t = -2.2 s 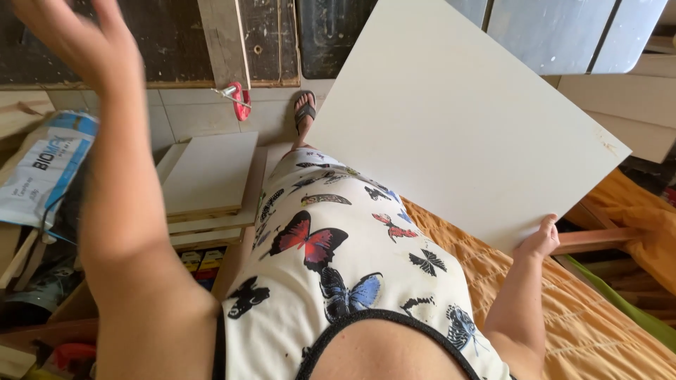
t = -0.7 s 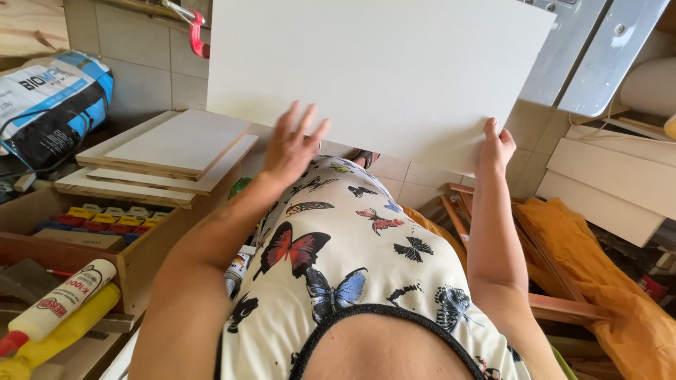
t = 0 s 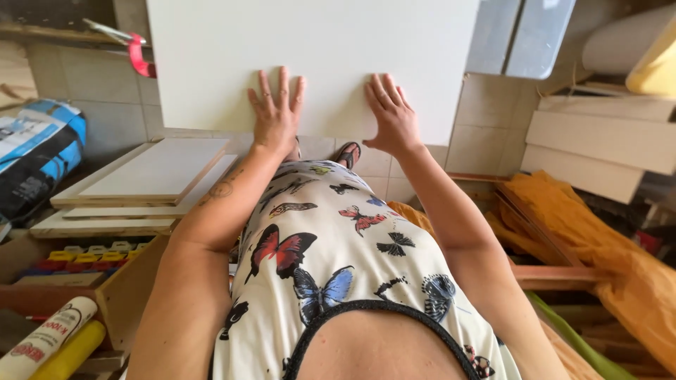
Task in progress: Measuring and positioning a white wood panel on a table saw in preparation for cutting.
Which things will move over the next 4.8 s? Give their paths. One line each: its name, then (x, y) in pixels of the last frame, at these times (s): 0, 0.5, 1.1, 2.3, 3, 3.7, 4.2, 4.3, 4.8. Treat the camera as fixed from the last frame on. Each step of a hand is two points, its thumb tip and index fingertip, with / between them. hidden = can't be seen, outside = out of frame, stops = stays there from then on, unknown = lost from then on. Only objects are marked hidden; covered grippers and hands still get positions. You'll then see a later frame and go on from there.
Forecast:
white wood panel: (312, 47) (304, 45) (301, 29) (294, 35) (290, 37) (294, 24) (300, 17) (300, 15) (302, 12)
left hand: (289, 119)/(303, 79) (287, 100)/(296, 71) (278, 99)/(295, 61) (283, 116)/(296, 64) (289, 121)/(293, 53) (273, 93)/(290, 44) (270, 81)/(294, 38) (271, 82)/(295, 37) (273, 76)/(296, 32)
right hand: (363, 144)/(368, 84) (361, 138)/(359, 78) (360, 135)/(352, 67) (362, 132)/(355, 61) (357, 125)/(352, 53) (356, 117)/(352, 43) (360, 113)/(355, 38) (361, 112)/(356, 37) (361, 109)/(357, 32)

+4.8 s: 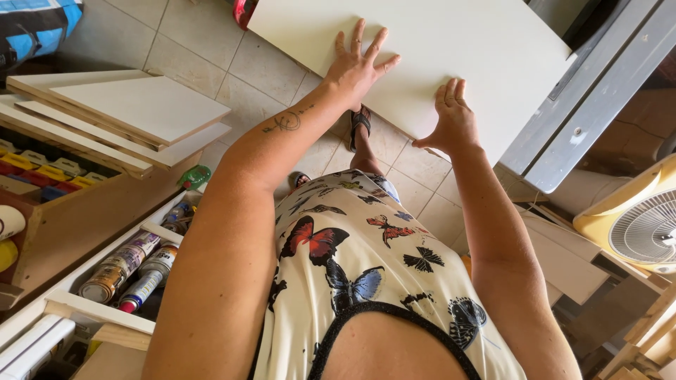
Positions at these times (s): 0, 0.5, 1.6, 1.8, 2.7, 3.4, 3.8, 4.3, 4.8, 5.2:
white wood panel: (412, 44) (416, 45) (412, 44) (413, 44) (424, 41) (438, 28) (425, 24) outside outside outside
left hand: (357, 82)/(400, 58) (360, 102)/(403, 51) (373, 96)/(417, 38) (375, 92)/(415, 34) (378, 84)/(420, 18) (383, 72)/(427, 4) (395, 58)/(429, 5) (404, 35)/outside (416, 19)/outside (424, 8)/outside
right hand: (412, 148)/(443, 85) (414, 143)/(447, 77) (423, 131)/(457, 66) (423, 129)/(455, 63) (428, 119)/(459, 49) (439, 108)/(471, 33) (443, 96)/(477, 43) (448, 82)/(480, 24) (463, 70)/(491, 18) (479, 56)/outside

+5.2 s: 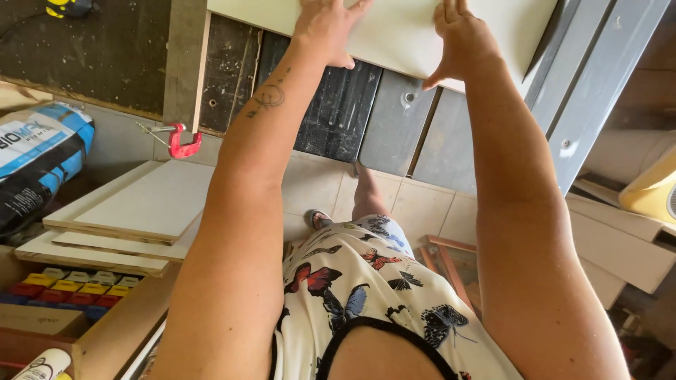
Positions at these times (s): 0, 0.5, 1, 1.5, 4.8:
white wood panel: (389, 19) (400, 22) outside outside hidden
left hand: (350, 67)/outside (349, 52)/(339, 21) (353, 43)/outside (362, 8)/outside (279, 63)/(329, 54)
right hand: (422, 93)/(438, 2) (419, 80)/(442, 20) (417, 71)/outside (424, 46)/outside unknown

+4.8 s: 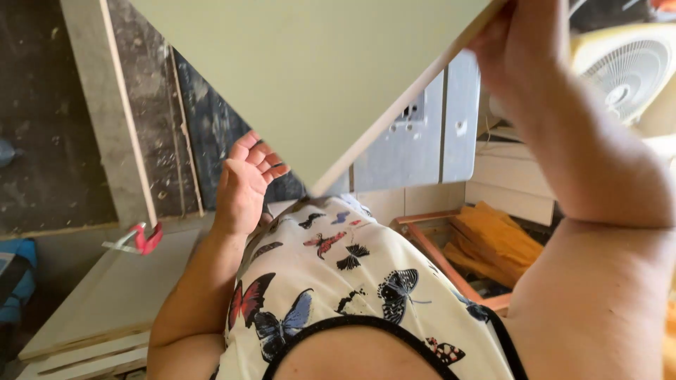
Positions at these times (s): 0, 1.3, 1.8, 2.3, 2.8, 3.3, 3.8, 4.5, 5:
yellow and black tape measure: hidden hidden hidden (16, 255) (282, 307) (275, 343) (222, 224) (216, 124) (225, 164)
left hand: (224, 160)/(257, 133) (212, 288)/(209, 286) unknown

